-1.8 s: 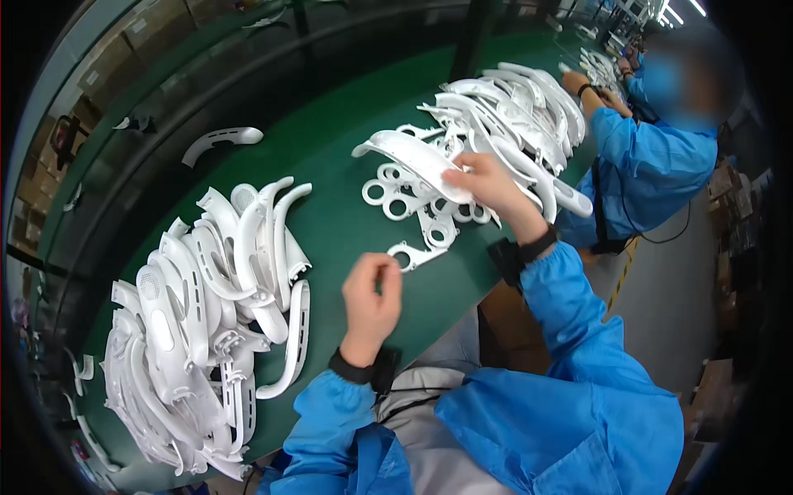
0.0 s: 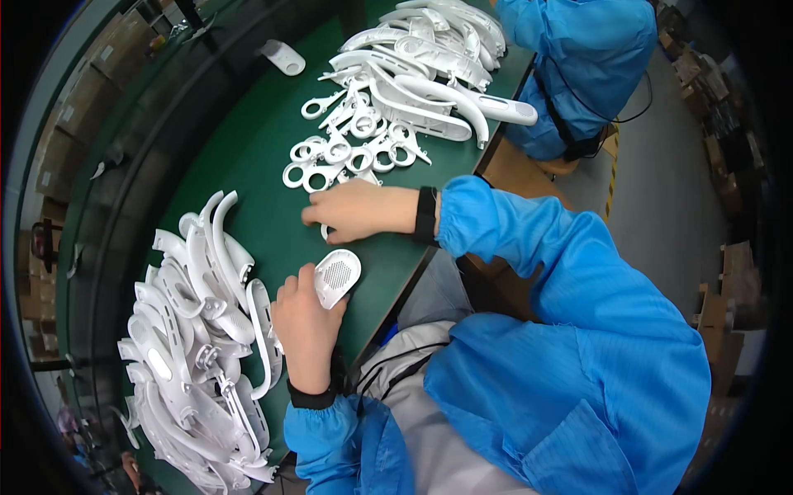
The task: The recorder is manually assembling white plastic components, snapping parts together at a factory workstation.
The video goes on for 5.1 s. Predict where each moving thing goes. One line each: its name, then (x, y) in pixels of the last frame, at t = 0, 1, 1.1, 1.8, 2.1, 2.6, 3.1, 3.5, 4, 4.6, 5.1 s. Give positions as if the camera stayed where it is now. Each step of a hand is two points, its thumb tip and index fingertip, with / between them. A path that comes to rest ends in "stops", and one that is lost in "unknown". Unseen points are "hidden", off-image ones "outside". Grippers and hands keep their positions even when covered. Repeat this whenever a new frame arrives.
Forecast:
white curved plastic shell: (330, 282) (332, 265) (330, 268) (326, 276) (327, 276) (331, 281) (333, 255) (256, 123) (223, 98) stops
white plastic ring bracket: (327, 228) (352, 240) (348, 242) (350, 259) (349, 262) (345, 260) hidden hidden hidden hidden hidden
left hand: (337, 302)/(311, 271) (299, 267)/(293, 250) (316, 264)/(306, 247) (351, 279)/(341, 282) (353, 279)/(339, 282) (351, 275)/(332, 264) (314, 279)/(303, 274) (355, 248)/(352, 250) (341, 236)/(341, 239) stops
right hand: (333, 235)/(312, 217) (358, 236)/(360, 238) (353, 244)/(349, 242) (366, 257)/(347, 242) (365, 262)/(342, 242) (355, 262)/(355, 248) (371, 239)/(379, 225) (275, 119)/(293, 117) (266, 155)/(270, 156) (304, 177)/(286, 154) (308, 147)/(285, 129)

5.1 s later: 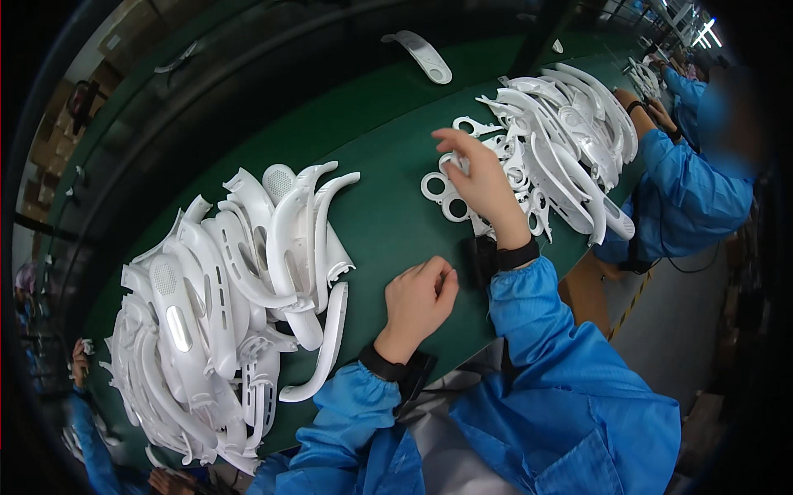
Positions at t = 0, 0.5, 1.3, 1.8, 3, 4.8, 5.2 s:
white curved plastic shell: hidden hidden (180, 217) (180, 217) (391, 212) (437, 298) (436, 302)
white plastic ring bracket: (439, 187) (439, 187) (391, 216) hidden hidden hidden hidden
white plastic ring bracket: hidden hidden hidden hidden (484, 294) (476, 295) (466, 300)
left hand: (451, 272)/(445, 276) (420, 256)/(412, 238) (447, 267)/(441, 267) (456, 264)/(451, 265) (413, 256)/(418, 231) (455, 308)/(443, 307) (456, 314)/(447, 304)
right hand: (452, 167)/(438, 137) (465, 182)/(436, 147) (407, 212)/(385, 186) (351, 110)/(338, 97) (457, 262)/(461, 256) (479, 306)/(481, 291) (474, 311)/(473, 279)

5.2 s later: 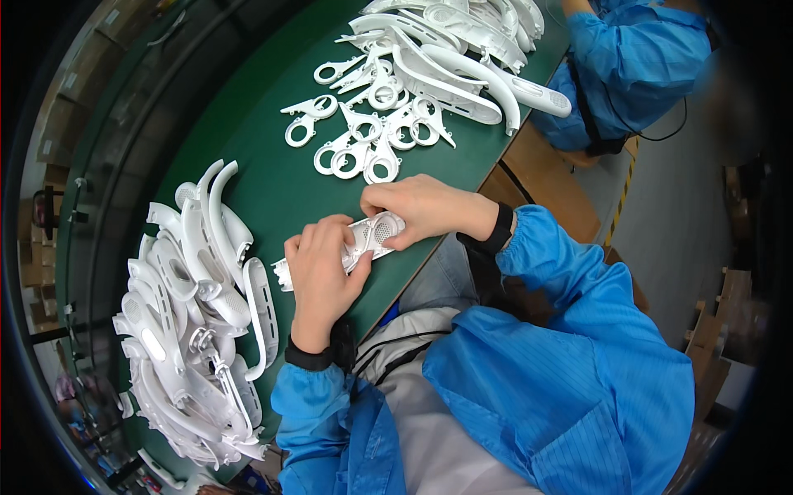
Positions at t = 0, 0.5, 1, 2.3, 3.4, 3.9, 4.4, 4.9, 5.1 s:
white curved plastic shell: (344, 247) (341, 249) (264, 76) (305, 19) stops
white curved shell with silver oval: hidden hidden hidden (113, 247) (154, 356) (163, 373) (157, 344) stops
left hand: (366, 253)/(350, 246) (362, 248)/(349, 227) (364, 211)/(363, 213) (392, 196)/(392, 197) (385, 194)/(384, 198) (383, 193)/(381, 199) (370, 202)/(369, 208) (329, 191)/(328, 191) (326, 187)/(326, 185)
right hand: (389, 244)/(375, 213) (372, 227)/(378, 216) (269, 83)/(290, 92) (96, 195)/(96, 187) (116, 314)/(121, 300) (126, 349)/(132, 324) (168, 226)/(199, 215) (356, 169)/(338, 136) (355, 169)/(335, 142)

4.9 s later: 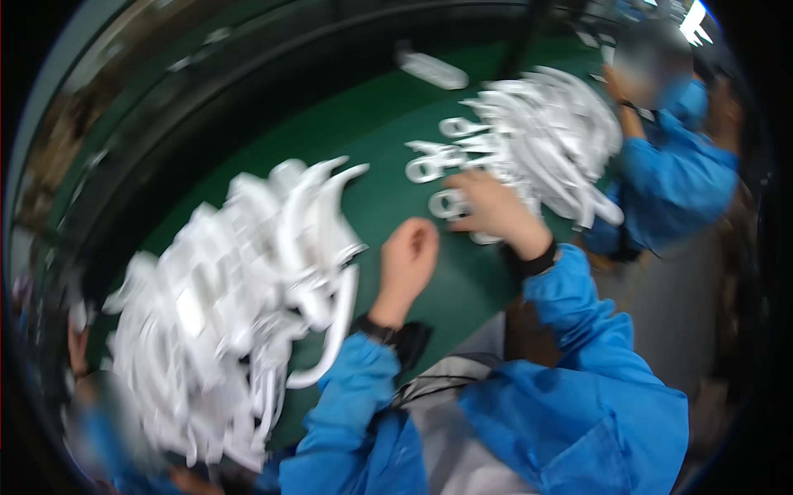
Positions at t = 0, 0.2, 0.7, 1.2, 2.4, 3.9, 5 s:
white curved plastic shell: (112, 287) (112, 287) (112, 287) (112, 287) (112, 287) (515, 127) (423, 301)
white plastic ring bracket: (447, 204) (457, 210) (416, 226) (436, 180) hidden hidden (456, 302)
left hand: (431, 235)/(430, 234) (430, 230)/(429, 228) (425, 239)/(426, 217) (443, 226)/(438, 225) (478, 228)/(468, 214) (451, 212)/(459, 213) (442, 313)/(434, 308)
right hand: (459, 224)/(453, 190) (460, 224)/(451, 195) (405, 204)/(397, 204) (436, 178)/(438, 177) (310, 60)/(311, 53) (518, 181)/(513, 174) (461, 301)/(462, 302)

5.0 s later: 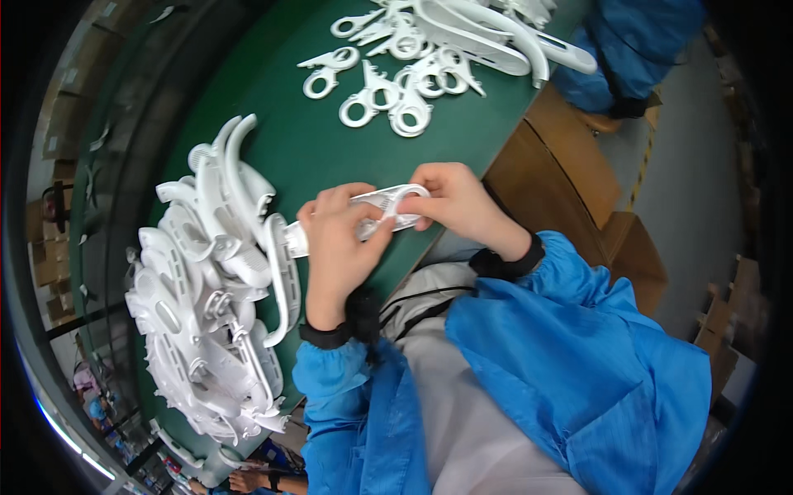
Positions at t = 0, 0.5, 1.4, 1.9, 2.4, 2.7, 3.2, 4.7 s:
white curved plastic shell: (359, 217) (358, 217) (435, 61) (297, 27) outside stops
white curved plastic shell: (100, 364) (100, 364) (100, 364) (100, 364) (110, 236) (61, 272) (366, 126) (430, 190)
white plastic ring bracket: (410, 114) (410, 114) (410, 114) hidden hidden hidden hidden (416, 142)
left hand: (387, 223)/(377, 220) (391, 227)/(383, 212) (379, 172)/(372, 165) (409, 153)/(410, 153) (433, 150)/(432, 152) (441, 147)/(440, 142) (320, 133)/(342, 112) (343, 180)/(344, 158)
right hand: (403, 204)/(409, 205) (413, 218)/(402, 189) (461, 82)/(463, 88) (282, 37)/(300, 34) (170, 164)/(154, 179) (170, 124)/(166, 122) (423, 197)/(407, 170) (419, 158)/(395, 148)

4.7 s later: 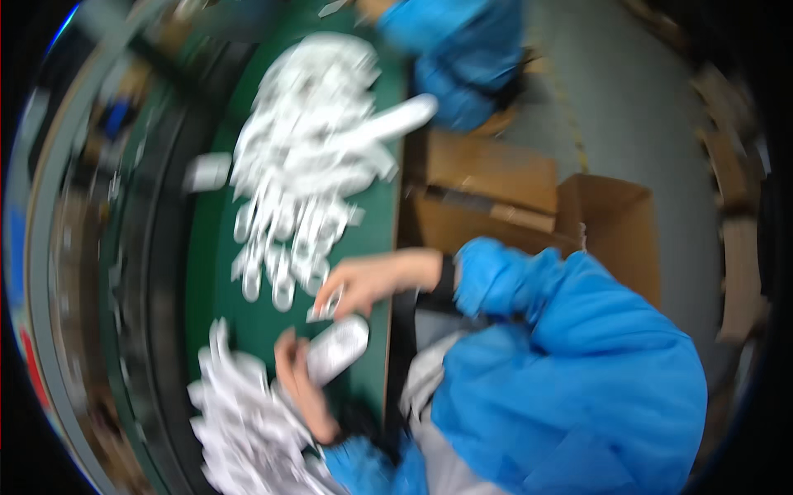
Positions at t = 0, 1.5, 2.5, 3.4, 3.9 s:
white curved plastic shell: (330, 354) (302, 383) (159, 308) (148, 282) (148, 282)
white plastic ring bracket: (327, 304) (341, 343) hidden hidden hidden
left hand: (302, 353)/(296, 336) (348, 351)/(334, 342) (318, 344)/(308, 338) (316, 339)/(313, 333) (307, 341)/(295, 332)
right hand: (336, 313)/(320, 314) (359, 339)/(349, 328) (208, 277)/(210, 256) (304, 285)/(300, 274) (283, 301)/(283, 295)

